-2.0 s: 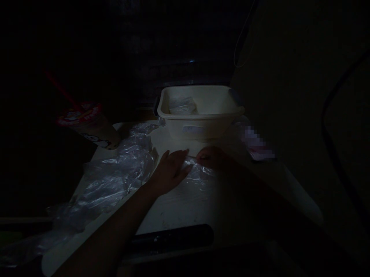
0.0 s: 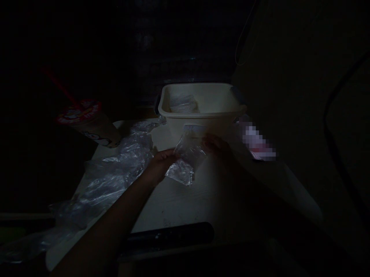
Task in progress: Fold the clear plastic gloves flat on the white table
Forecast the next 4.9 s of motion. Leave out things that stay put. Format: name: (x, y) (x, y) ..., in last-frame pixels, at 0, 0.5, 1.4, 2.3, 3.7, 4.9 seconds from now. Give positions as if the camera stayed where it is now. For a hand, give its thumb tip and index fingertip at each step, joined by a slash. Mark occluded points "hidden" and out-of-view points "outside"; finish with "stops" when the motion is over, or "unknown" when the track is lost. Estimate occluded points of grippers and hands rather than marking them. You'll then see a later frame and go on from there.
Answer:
left hand: (183, 157)/(186, 157) (185, 157)/(188, 152) (185, 158)/(187, 156) (175, 157)/(179, 159) (185, 171)/(185, 155) (184, 171)/(184, 155)
right hand: (203, 142)/(203, 134) (192, 158)/(194, 162) (192, 160)/(191, 162) unknown

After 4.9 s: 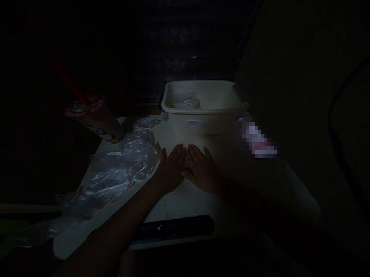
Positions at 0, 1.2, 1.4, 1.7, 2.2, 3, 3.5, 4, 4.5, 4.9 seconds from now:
left hand: (186, 166)/(186, 151) (188, 166)/(187, 149) (189, 165)/(190, 148) (191, 167)/(192, 147) (185, 153)/(187, 150) (180, 149)/(178, 150) stops
right hand: (182, 172)/(185, 152) (187, 164)/(186, 152) (194, 155)/(193, 149) (195, 155)/(194, 155) (192, 154)/(190, 149) (196, 147)/(194, 152) stops

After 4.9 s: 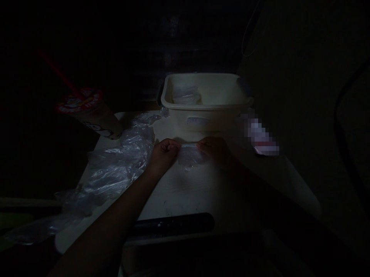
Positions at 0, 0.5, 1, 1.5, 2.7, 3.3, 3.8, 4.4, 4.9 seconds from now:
clear plastic glove: (190, 155) (190, 155) (190, 151) (191, 147) (191, 142) (202, 66) (185, 91) stops
left hand: (179, 147)/(179, 149) (179, 147)/(179, 149) (183, 146)/(182, 151) (184, 148)/(183, 153) (183, 147)/(184, 153) (174, 147)/(170, 128) (176, 147)/(175, 128) (174, 148)/(176, 131) (106, 162)/(117, 144)
right hand: (197, 145)/(196, 150) (197, 145)/(197, 151) (198, 145)/(199, 150) (198, 147)/(203, 152) (199, 145)/(204, 151) (213, 76)/(219, 88) (189, 88)/(195, 89) (202, 93)/(192, 90) (200, 146)/(192, 146)

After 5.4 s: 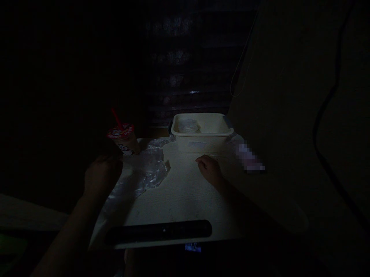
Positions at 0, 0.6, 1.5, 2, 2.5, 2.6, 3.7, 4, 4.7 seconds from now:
clear plastic glove: (138, 173) (162, 169) (181, 189) (201, 185) (195, 184) (195, 182) (196, 171) (197, 162) (201, 187)
left hand: (120, 163)/(125, 163) (143, 156)/(144, 162) (163, 171)/(160, 184) (173, 185)/(173, 165) (177, 170)/(176, 174) (177, 171)/(175, 175) (179, 178)/(179, 177) (173, 178)/(172, 178) (189, 193)/(192, 177)
right hand: (200, 163)/(194, 163) (198, 168)/(196, 154) (211, 154)/(207, 161) (210, 154)/(208, 155) (210, 156)/(211, 152) (210, 156)/(211, 157) (219, 162)/(213, 162) (224, 181)/(222, 181) (232, 203)/(223, 192)

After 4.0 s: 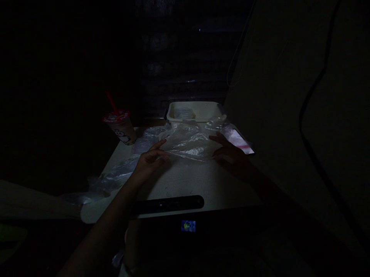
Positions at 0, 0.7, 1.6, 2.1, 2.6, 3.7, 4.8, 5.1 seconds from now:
clear plastic glove: (191, 143) (195, 166) stops
left hand: (169, 158)/(168, 158) (184, 172)/(187, 159) (203, 190)/(199, 170) (210, 193)/(202, 174) (212, 199)/(206, 180) (192, 171)/(187, 161) (182, 171)/(174, 159) (181, 169)/(172, 154)
right hand: (215, 159)/(213, 160) (222, 181)/(215, 173) (212, 168)/(208, 158) (197, 161)/(193, 152) (193, 163)/(186, 155) (193, 178)/(195, 162) (189, 190)/(186, 172) (191, 186)/(189, 170)

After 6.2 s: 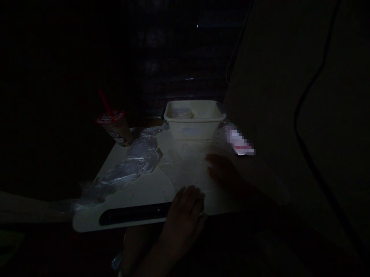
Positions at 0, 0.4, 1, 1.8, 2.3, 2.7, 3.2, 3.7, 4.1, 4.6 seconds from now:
left hand: (204, 215)/(208, 197) (193, 206)/(200, 198) (174, 222)/(178, 214) (216, 214)/(220, 203) (223, 217)/(222, 198) (221, 213)/(223, 203) (216, 214)/(220, 209) (201, 176)/(201, 165) (200, 175)/(200, 167) (200, 175)/(200, 168)
right hand: (211, 170)/(206, 160) (200, 178)/(194, 167) (200, 177)/(194, 166) (222, 163)/(223, 164) (218, 154)/(216, 151) (204, 154)/(203, 150) (196, 151)/(194, 154) (207, 171)/(206, 159) (203, 176)/(203, 157) (210, 195)/(206, 179)

